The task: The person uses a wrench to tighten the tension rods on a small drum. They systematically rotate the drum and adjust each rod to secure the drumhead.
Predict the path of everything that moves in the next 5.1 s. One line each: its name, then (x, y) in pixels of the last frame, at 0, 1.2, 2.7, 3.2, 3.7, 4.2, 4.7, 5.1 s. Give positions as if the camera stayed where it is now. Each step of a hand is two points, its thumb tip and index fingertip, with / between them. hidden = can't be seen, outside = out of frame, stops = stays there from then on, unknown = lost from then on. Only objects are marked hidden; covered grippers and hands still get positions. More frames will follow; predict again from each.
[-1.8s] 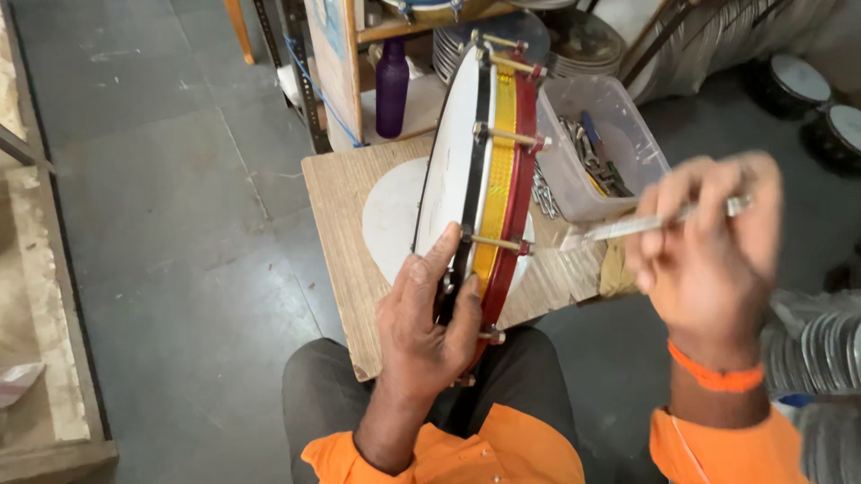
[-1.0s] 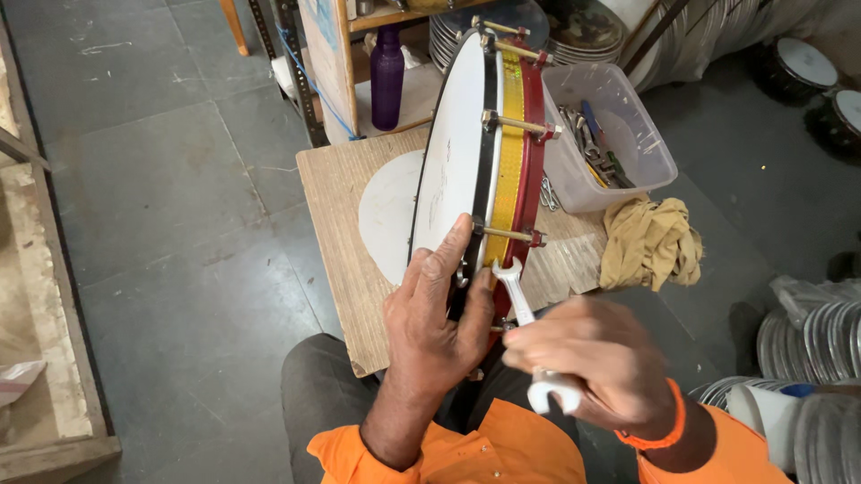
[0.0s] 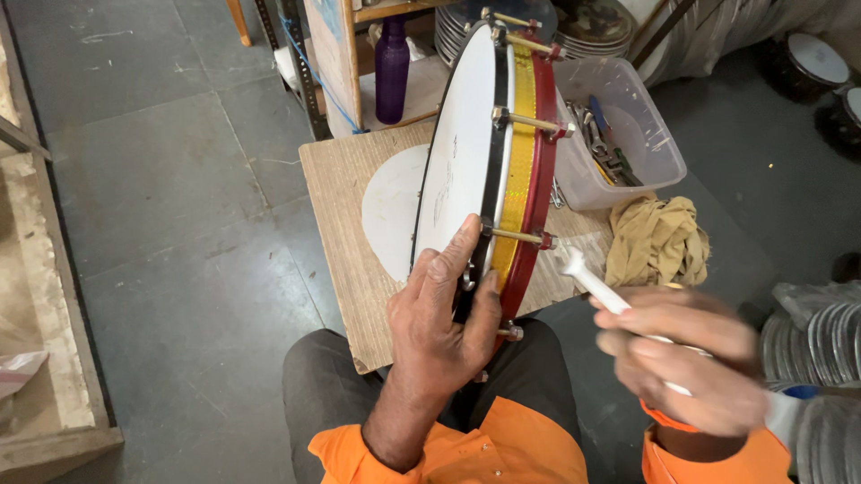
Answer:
silver open-ended wrench: (627, 315) (615, 192) (594, 168) (614, 288) (622, 254) (649, 241) (628, 307) (607, 299)
small steel spanner: (468, 277) (468, 278) (465, 273) (462, 269) (472, 268) (462, 260) (473, 265) (474, 267)
left hand: (491, 273)/(468, 217) (488, 271)/(466, 216) (484, 270)/(464, 213) (483, 267)/(454, 211) (493, 265)/(472, 204) (483, 257)/(464, 197) (495, 263)/(476, 201) (493, 262)/(476, 200)
right hand: (609, 333)/(625, 325) (621, 173)/(614, 144) (609, 114)/(602, 115) (605, 294)/(627, 290) (598, 260)/(601, 265) (715, 242)/(699, 240) (580, 332)/(617, 330) (564, 316)/(570, 299)

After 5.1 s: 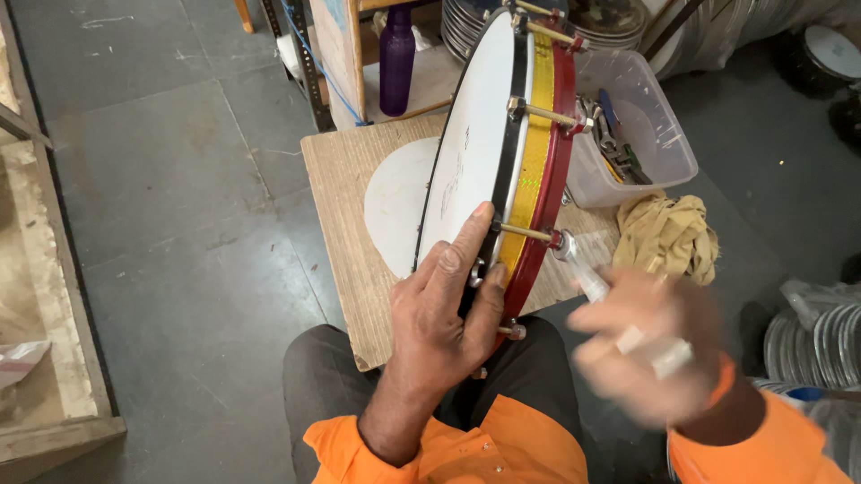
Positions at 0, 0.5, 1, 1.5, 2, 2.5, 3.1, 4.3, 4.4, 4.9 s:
small red and yellow drum: (499, 183) (496, 196) (494, 233) (517, 230) (513, 202) stops
silver open-ended wrench: (615, 307) (689, 175) (557, 288) (572, 262) (667, 326) (583, 336) (673, 165) (617, 330) (602, 333) (615, 179)
small steel spanner: (478, 272) (453, 282) (459, 279) (466, 276) (472, 274) (475, 277) (463, 273) (479, 276) (478, 277) (475, 270)
left hand: (496, 266)/(480, 202) (478, 280)/(457, 225) (455, 381)/(442, 342) (491, 269)/(475, 227) (493, 270)/(476, 221) (495, 270)/(478, 223) (487, 267)/(471, 219) (502, 272)/(482, 229) (502, 271)/(481, 227) (499, 268)/(481, 220)
right hand: (571, 324)/(577, 307) (707, 113)/(675, 125) (555, 217)/(516, 222) (559, 186)/(523, 191) (659, 336)/(674, 334) (560, 346)/(576, 385) (677, 163)/(682, 161) (586, 364)/(609, 375) (567, 357)/(582, 378) (633, 138)/(622, 134)

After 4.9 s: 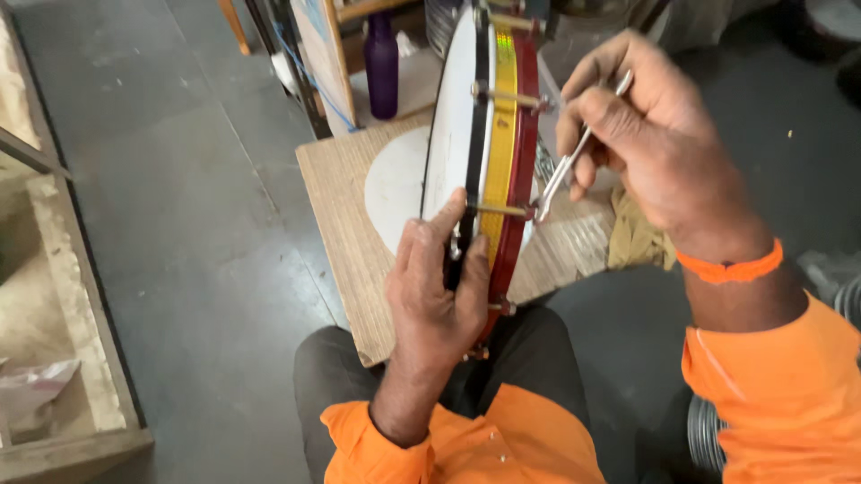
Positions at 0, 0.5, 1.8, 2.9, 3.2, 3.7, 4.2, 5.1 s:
small red and yellow drum: (484, 172) (484, 168) (482, 167) (473, 224) (496, 193) (498, 190) (486, 168) (476, 181)
silver open-ended wrench: (581, 145) (612, 265) (608, 274) (546, 281) (538, 274) (657, 293) (629, 271) (568, 151)
small steel spanner: (455, 243) (459, 241) (465, 241) (427, 368) (432, 340) (440, 291) (448, 242) (434, 238)
left hand: (479, 240)/(455, 194) (481, 239)/(458, 194) (488, 239)/(461, 189) (438, 352)/(416, 320) (450, 333)/(437, 304) (486, 239)/(457, 193) (474, 232)/(452, 189) (454, 229)/(431, 192)
right hand: (594, 103)/(584, 100) (593, 292)/(605, 287) (576, 294)/(593, 295) (577, 211)/(532, 224) (544, 211)/(506, 202) (551, 191)/(524, 182) (631, 286)/(635, 285) (581, 103)/(582, 95)

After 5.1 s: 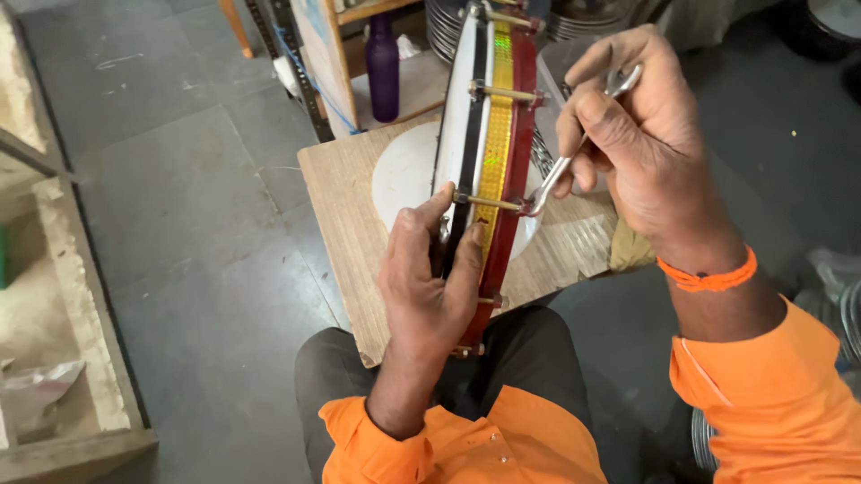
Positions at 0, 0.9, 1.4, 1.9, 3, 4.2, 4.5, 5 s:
small red and yellow drum: (487, 172) (515, 184) (530, 181) (524, 190) (502, 183) (509, 180) (513, 179) (500, 175)
silver open-ended wrench: (581, 140) (595, 150) (602, 156) (601, 155) (597, 279) (623, 261) (580, 277) (580, 132)
small steel spanner: (444, 231) (437, 174) hidden hidden (499, 139) (509, 123) (519, 127) (510, 117)
left hand: (465, 222)/(441, 185) (413, 157)/(433, 177) (465, 115)/(481, 135) (508, 101)/(514, 116) (535, 128)/(530, 151) (541, 115)/(538, 139) (558, 115)/(547, 146) (540, 109)/(534, 131)
right hand: (594, 90)/(595, 81) (604, 107)/(613, 105) (611, 114)/(613, 108) (607, 114)/(605, 106) (575, 320)/(598, 322) (619, 304)/(643, 302) (549, 333)/(570, 339) (632, 41)/(602, 79)

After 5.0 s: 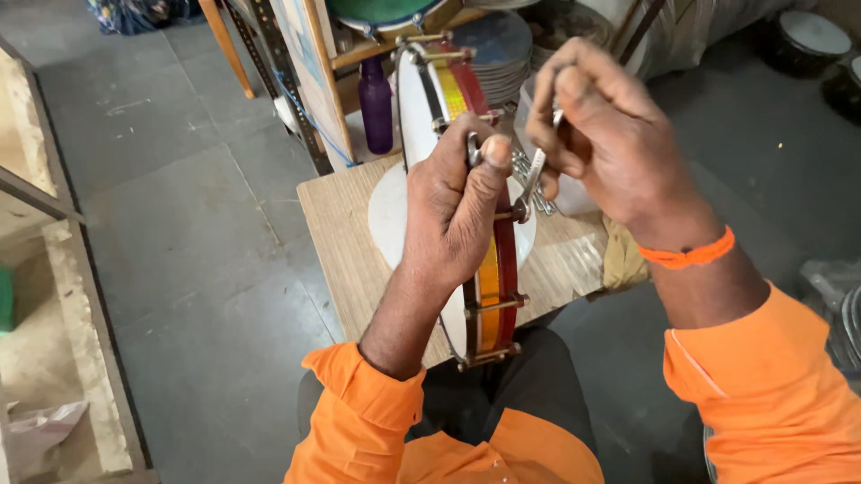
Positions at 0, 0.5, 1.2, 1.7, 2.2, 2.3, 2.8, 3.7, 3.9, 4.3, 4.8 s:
small red and yellow drum: (468, 204) (469, 196) (481, 176) (463, 178) (470, 177) (469, 170) (458, 187) (469, 220) (473, 209) (472, 210) (484, 207)
silver open-ended wrench: (540, 161) (589, 264) (554, 281) (556, 282) (545, 278) (539, 270) (570, 167) hidden hidden hidden (592, 295)
small steel spanner: (474, 152) (470, 141) (487, 138) (497, 135) (501, 139) (510, 137) (526, 134) (459, 417) (470, 413) (401, 269) (454, 273)
left hand: (497, 145)/(498, 163) (497, 137)/(495, 154) (513, 133)/(508, 163) (521, 138)/(522, 147) (529, 133)/(524, 154) (537, 134)/(530, 153) (541, 129)/(536, 146) (503, 382)/(488, 389) (497, 375)/(476, 367) (436, 267)/(423, 236) (483, 265)/(453, 226)
right hand: (575, 82)/(555, 115) (592, 299)/(601, 301) (525, 328)/(539, 323) (531, 338)/(542, 336) (513, 329)/(521, 330) (507, 328)/(514, 329) (626, 123)/(596, 140) (469, 405)/(465, 387) (462, 380)/(469, 372) (472, 342)/(466, 328) (587, 300)/(575, 287)

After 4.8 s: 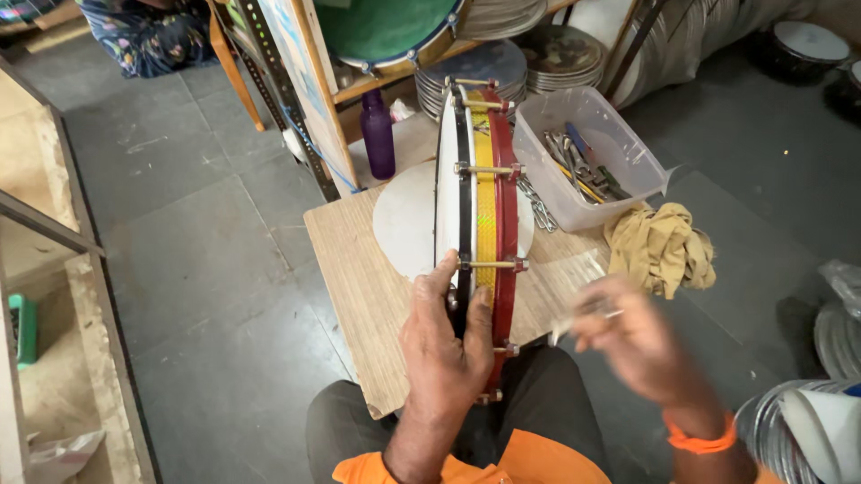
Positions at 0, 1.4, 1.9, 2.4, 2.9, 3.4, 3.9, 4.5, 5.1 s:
small red and yellow drum: (478, 235) (469, 247) (486, 244) (495, 242) (496, 244) (473, 241) (459, 243) (453, 233) (465, 230)
silver open-ended wrench: (589, 317) (537, 220) (538, 273) (537, 270) (533, 278) (614, 324) (532, 320) (591, 238) (541, 327)
small steel spanner: (452, 300) (442, 311) (370, 247) (435, 223) (472, 200) (453, 214) (455, 214) (462, 208) (475, 224)
left hand: (479, 291)/(449, 254) (467, 294)/(440, 258) (343, 246)/(388, 260) (419, 217)/(450, 235) (487, 199)/(492, 215) (476, 199)/(490, 226) (479, 202)/(496, 221) (488, 198)/(498, 208) (508, 210)/(510, 226)
right hand: (584, 322)/(572, 309) (556, 160)/(544, 173) (521, 253)/(504, 222) (517, 253)/(501, 225) (524, 252)/(510, 217) (626, 341)/(634, 336) (519, 362)/(514, 370) (628, 230)/(623, 229) (517, 370)/(516, 380)

